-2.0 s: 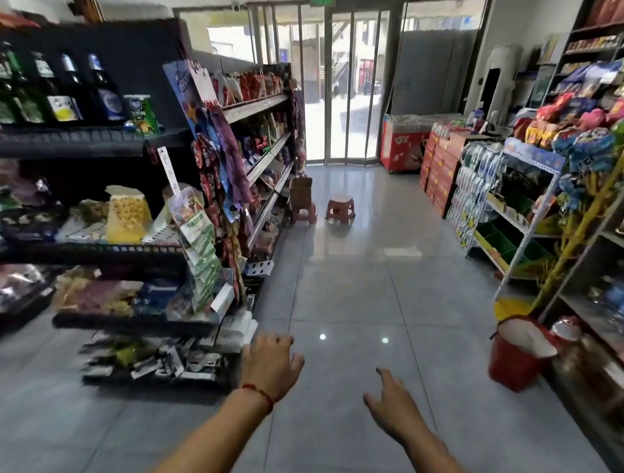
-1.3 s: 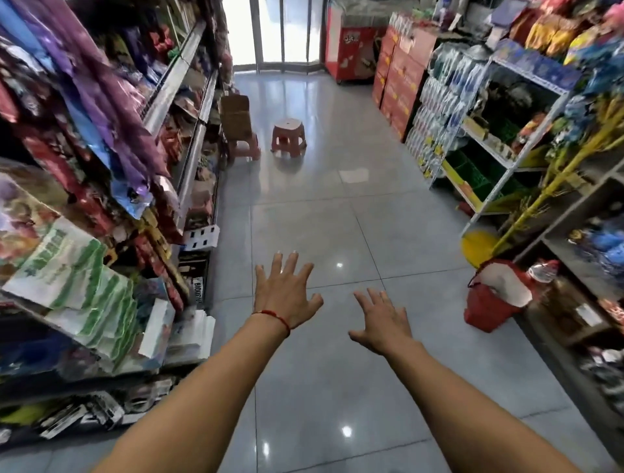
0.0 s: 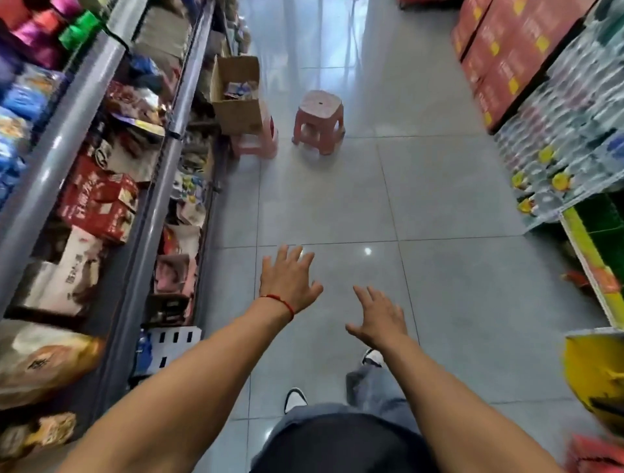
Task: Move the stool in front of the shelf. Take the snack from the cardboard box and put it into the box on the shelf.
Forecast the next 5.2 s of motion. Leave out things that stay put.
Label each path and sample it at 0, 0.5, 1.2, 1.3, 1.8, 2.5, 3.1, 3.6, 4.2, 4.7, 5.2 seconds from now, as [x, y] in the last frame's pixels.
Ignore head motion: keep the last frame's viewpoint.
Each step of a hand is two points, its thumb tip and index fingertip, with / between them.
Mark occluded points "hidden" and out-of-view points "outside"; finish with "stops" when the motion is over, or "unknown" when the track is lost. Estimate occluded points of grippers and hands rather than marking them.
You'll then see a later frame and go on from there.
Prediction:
orange snack packet: hidden hidden [232, 94] [232, 94] [232, 94] [232, 94] [232, 94] [232, 94] [232, 94] [222, 91] [217, 83]
blue snack packet: hidden hidden hidden hidden [233, 84] [233, 84] [233, 84] [233, 84] [231, 93] [232, 77] [228, 66]
left hand: [318, 282]/[310, 253] [341, 143]/[333, 125] [325, 39]/[319, 33] [324, 31]/[318, 27] outside/[276, 2] [242, 10]/[232, 18] [237, 60]/[226, 66] [231, 86]/[219, 83] [232, 83]/[224, 80] [228, 73]/[223, 73] [225, 72]/[220, 72]
right hand: [346, 323]/[357, 284] [363, 174]/[370, 152] [343, 60]/[350, 55] [342, 54]/[347, 51] [310, 10]/[309, 11] [256, 7]/[247, 11] [237, 55]/[227, 61] [231, 80]/[221, 83] [235, 89]/[225, 91] [226, 74]/[225, 73] [217, 53]/[220, 56]

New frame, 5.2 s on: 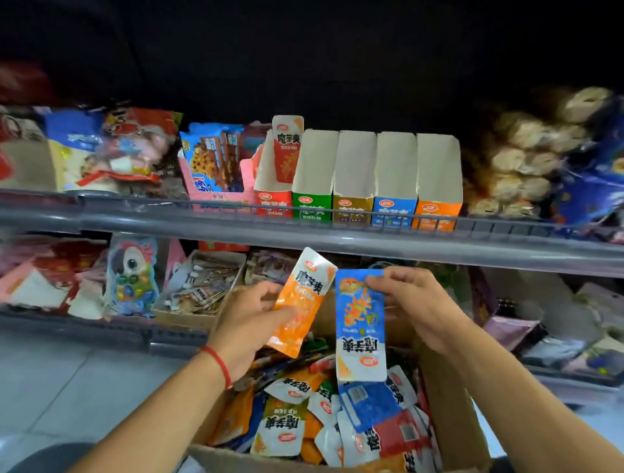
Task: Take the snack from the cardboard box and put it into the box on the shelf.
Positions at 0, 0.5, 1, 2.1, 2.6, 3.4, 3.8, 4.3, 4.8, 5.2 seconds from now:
orange snack packet: [302, 302] [279, 279] [303, 260] [313, 241] [308, 240] [480, 101] [439, 154] [434, 157] [431, 157] [430, 152]
blue snack packet: [360, 325] [317, 314] [352, 265] [396, 156] [395, 154] [388, 146] stops
left hand: [299, 310]/[294, 295] [287, 288]/[279, 279] [309, 268]/[312, 253] [305, 240]/[304, 233] [297, 240]/[300, 232] [311, 263]/[314, 242] [319, 263]/[324, 244] [319, 268]/[325, 248] [320, 273]/[325, 250] [316, 273]/[322, 253]
right hand: [366, 279]/[370, 292] [320, 315]/[329, 313] [389, 261]/[381, 269] [399, 132]/[398, 125] [401, 123]/[404, 106] [509, 75]/[513, 74] [444, 126]/[448, 117] [439, 130]/[437, 123] [444, 123]/[440, 120] [439, 128]/[442, 113]

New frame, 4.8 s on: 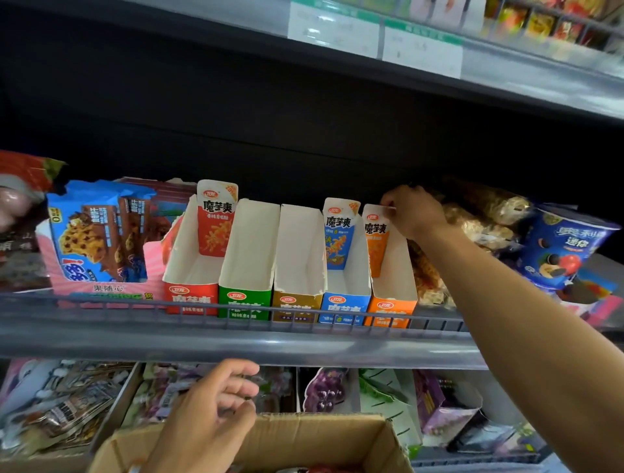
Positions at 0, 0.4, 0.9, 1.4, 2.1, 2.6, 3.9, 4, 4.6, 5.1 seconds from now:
orange snack packet: [376, 239] [376, 235] [378, 252] stops
blue snack packet: outside outside outside outside outside outside [344, 241] [343, 244] [339, 239] [339, 239]
orange snack packet: hidden hidden hidden hidden outside outside [232, 385] [234, 386] [236, 385] [278, 394]
left hand: [254, 406]/[262, 372] [249, 409]/[257, 377] [239, 453]/[254, 427] outside outside/[272, 465] [267, 453]/[287, 456] [234, 394]/[229, 366] [235, 395]/[232, 368] [227, 383]/[239, 370] [271, 436]/[270, 384]
right hand: [388, 207]/[383, 202] [384, 213]/[386, 196] [378, 304]/[372, 273] outside outside outside/[295, 469] [344, 210]/[349, 201] [339, 215]/[344, 206] [326, 205]/[324, 203] [298, 371]/[278, 338]

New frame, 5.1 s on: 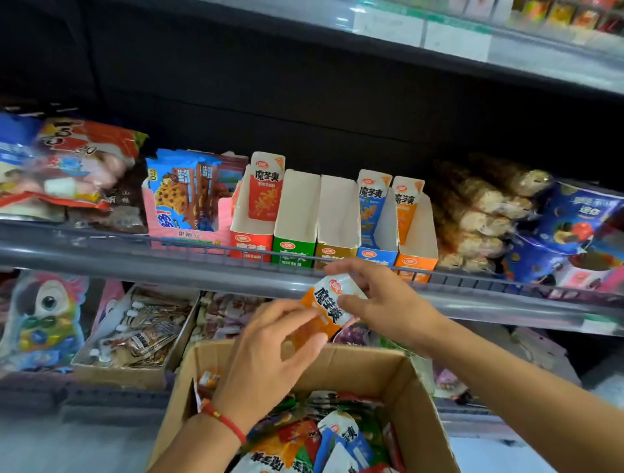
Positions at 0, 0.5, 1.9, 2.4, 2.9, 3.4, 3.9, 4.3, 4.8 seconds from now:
blue snack packet: [371, 205] [371, 205] [371, 205] [371, 205] [375, 208] [373, 240] [378, 246] [381, 232] [378, 227]
orange snack packet: [327, 310] [402, 249] [408, 205] stops
left hand: [323, 334]/[320, 304] [311, 335]/[314, 311] [306, 334]/[316, 316] [354, 292]/[365, 270] [369, 259]/[368, 233] [370, 249]/[365, 239] [374, 243]/[367, 243] [376, 225]/[366, 221] [382, 213]/[386, 197]
right hand: [341, 297]/[325, 272] [427, 236]/[423, 230] [376, 210]/[377, 207] [361, 275]/[369, 255] [369, 281]/[358, 246] [373, 274]/[366, 247] [377, 252]/[373, 240] [387, 241]/[386, 214] [397, 219]/[391, 207]

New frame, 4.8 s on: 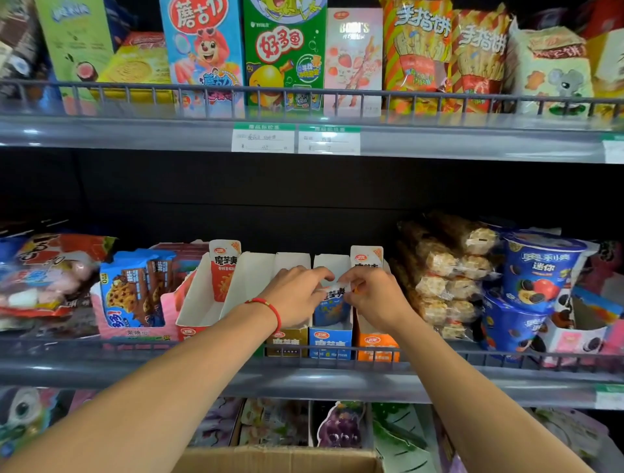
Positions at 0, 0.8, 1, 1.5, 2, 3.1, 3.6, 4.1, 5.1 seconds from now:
blue snack packet: [331, 303] [329, 284] stops
blue snack packet: hidden hidden hidden hidden hidden outside outside [302, 426] [255, 426]
left hand: [327, 290]/[333, 272] [327, 260]/[332, 253] [328, 259]/[333, 253] [327, 257]/[331, 240] [285, 294]/[298, 271] outside outside outside/[240, 468] outside/[221, 444]
right hand: [348, 293]/[341, 281] [328, 350]/[330, 326] [331, 352]/[332, 338] [335, 347]/[335, 333] [336, 340]/[333, 324] outside [299, 443]/[295, 434] [319, 406]/[316, 396] [292, 446]/[292, 446]

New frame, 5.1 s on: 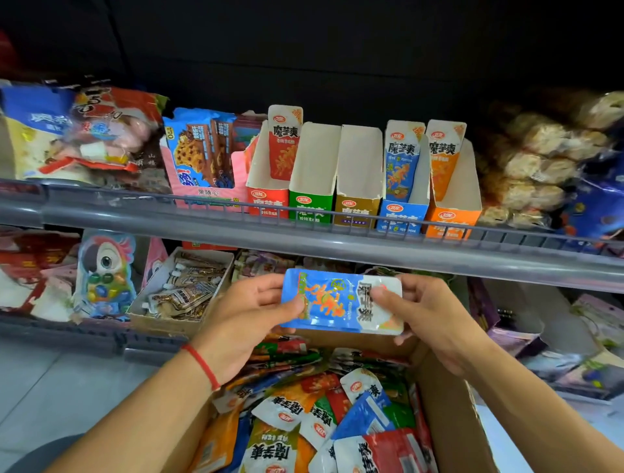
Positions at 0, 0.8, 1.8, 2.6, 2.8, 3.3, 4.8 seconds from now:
blue snack packet: [342, 302] [356, 303] [420, 136] [402, 163] [402, 163] [402, 156] [402, 156]
left hand: [302, 305]/[304, 286] [319, 317]/[317, 290] [314, 280]/[317, 266] [316, 290]/[318, 270] [318, 294]/[321, 272] [309, 303]/[315, 287] [293, 368]/[291, 378]
right hand: [373, 291]/[370, 293] [392, 273]/[386, 278] [424, 119]/[436, 82] [402, 160]/[408, 115] [402, 159]/[411, 117] [367, 201]/[369, 182] [375, 332]/[382, 333]

